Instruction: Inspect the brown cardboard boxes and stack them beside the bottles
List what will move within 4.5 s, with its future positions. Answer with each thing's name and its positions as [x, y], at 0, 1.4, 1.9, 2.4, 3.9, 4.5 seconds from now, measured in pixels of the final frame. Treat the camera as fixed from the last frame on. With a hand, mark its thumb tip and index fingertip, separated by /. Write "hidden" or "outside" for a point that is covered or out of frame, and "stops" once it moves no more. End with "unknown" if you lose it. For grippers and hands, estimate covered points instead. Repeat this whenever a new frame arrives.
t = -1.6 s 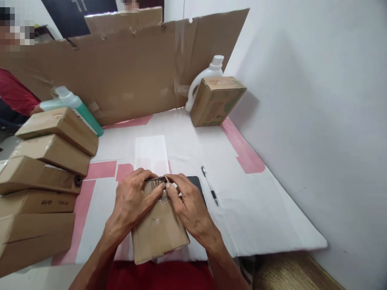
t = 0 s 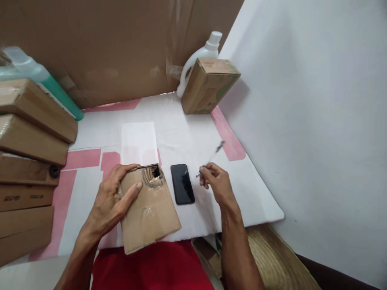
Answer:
plain cardboard box with torn corner: [150, 211] [144, 215] [145, 220] [139, 243] [116, 230] [140, 231]
clear pen with black grip: [210, 159] [208, 149] [193, 166] stops
black smartphone: [183, 184] [183, 184] [183, 184] [178, 196] [156, 275] [190, 181]
left hand: [140, 181]/[139, 168] [138, 183]/[137, 172] [138, 183]/[136, 172] [130, 206]/[132, 191] [131, 201]/[136, 186] [129, 191]/[126, 179]
right hand: [198, 168]/[200, 172] [190, 163]/[194, 168] [186, 180]/[192, 177] [177, 188]/[176, 183] [180, 231]/[142, 239] [195, 170]/[186, 172]

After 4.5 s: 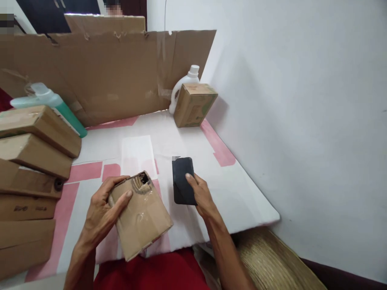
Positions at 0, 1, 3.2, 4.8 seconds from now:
plain cardboard box with torn corner: [141, 216] [156, 197] [55, 182] [55, 182]
cardboard box with green print: [194, 105] [194, 105] [188, 107] [131, 172]
left hand: [131, 189]/[128, 181] [118, 196]/[129, 193] [183, 121]/[173, 111] [105, 180]/[110, 159]
right hand: [187, 172]/[180, 176] [160, 218]/[158, 208] [197, 121]/[197, 110] [153, 173]/[147, 179]

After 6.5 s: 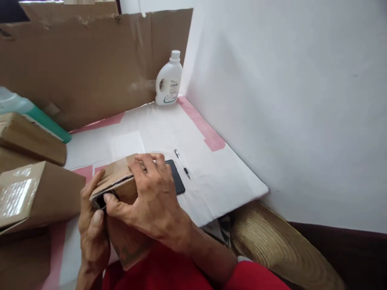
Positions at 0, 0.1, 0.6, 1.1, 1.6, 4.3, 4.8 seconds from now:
cardboard box with green print: [123, 213] [126, 213] [136, 199] [140, 202] [138, 206] hidden hidden
clear pen with black grip: [183, 164] [183, 164] [183, 164] [194, 154] [180, 183] [155, 193] [155, 193]
black smartphone: [175, 177] [175, 177] [175, 177] [175, 177] hidden [104, 283] [112, 273]
left hand: [102, 204]/[99, 175] [106, 197]/[104, 174] [110, 187]/[103, 166] [132, 200]/[101, 165] [140, 205]/[109, 168] unknown
right hand: [105, 195]/[125, 170] [106, 190]/[127, 168] [174, 151]/[176, 148] [191, 161]/[193, 165] [125, 196]/[119, 196] [131, 229]/[96, 255] [138, 227]/[96, 253]

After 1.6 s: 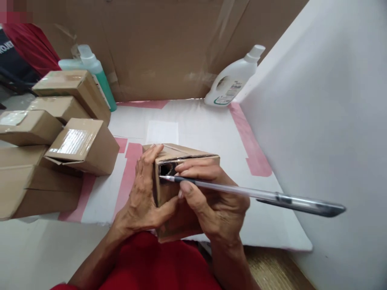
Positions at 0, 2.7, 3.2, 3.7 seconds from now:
cardboard box with green print: [181, 193] hidden hidden [168, 183]
clear pen with black grip: [254, 194] [218, 191] [218, 191] hidden
black smartphone: hidden [153, 249] [167, 246] [229, 216]
right hand: [184, 180]/[182, 178] [179, 214]/[136, 218] [192, 216]/[140, 217] [254, 199]/[198, 201]

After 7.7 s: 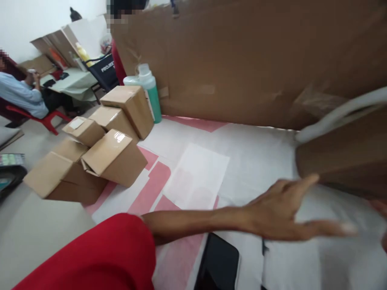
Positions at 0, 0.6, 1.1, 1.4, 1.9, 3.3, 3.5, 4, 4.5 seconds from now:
plain cardboard box with torn corner: [116, 158] [112, 158] [142, 189] [159, 176] [152, 209] [132, 280] [136, 289] [150, 281] [143, 276]
clear pen with black grip: [265, 246] [265, 246] [265, 246] [265, 246] [265, 246] [265, 246] [265, 246] [259, 258] outside
left hand: [229, 191]/[219, 163] [113, 191]/[104, 176] [137, 237]/[130, 206] [146, 209]/[141, 178] [140, 204]/[137, 176] [170, 234]/[173, 215] [173, 235]/[175, 217] [157, 209]/[176, 196] [150, 205]/[172, 192]

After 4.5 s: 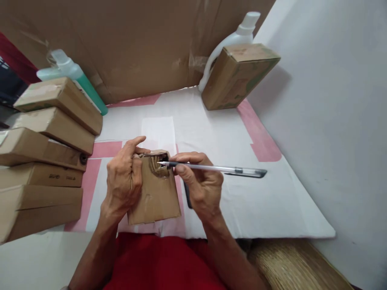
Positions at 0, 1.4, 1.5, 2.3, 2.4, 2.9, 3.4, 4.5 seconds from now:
plain cardboard box with torn corner: [154, 192] [157, 197] [157, 197] [156, 196] [156, 197] [147, 201] [138, 211] [147, 182]
clear pen with black grip: [213, 168] [212, 147] [209, 152] [213, 168] stops
black smartphone: [189, 197] [189, 197] [189, 197] [190, 186] [193, 187] [196, 220] [182, 220] [194, 185]
left hand: [136, 155]/[146, 139] [137, 161]/[148, 143] [137, 161]/[148, 143] [136, 162]/[147, 145] [136, 163]/[147, 146] [137, 164]/[148, 148] [137, 162]/[148, 147] [131, 148]/[141, 137]
right hand: [181, 160]/[180, 159] [206, 158]/[210, 163] [207, 161]/[209, 164] [185, 186]/[190, 184] [189, 185]/[189, 181] [216, 180]/[165, 198] [199, 184]/[154, 205] [195, 172]/[191, 183]

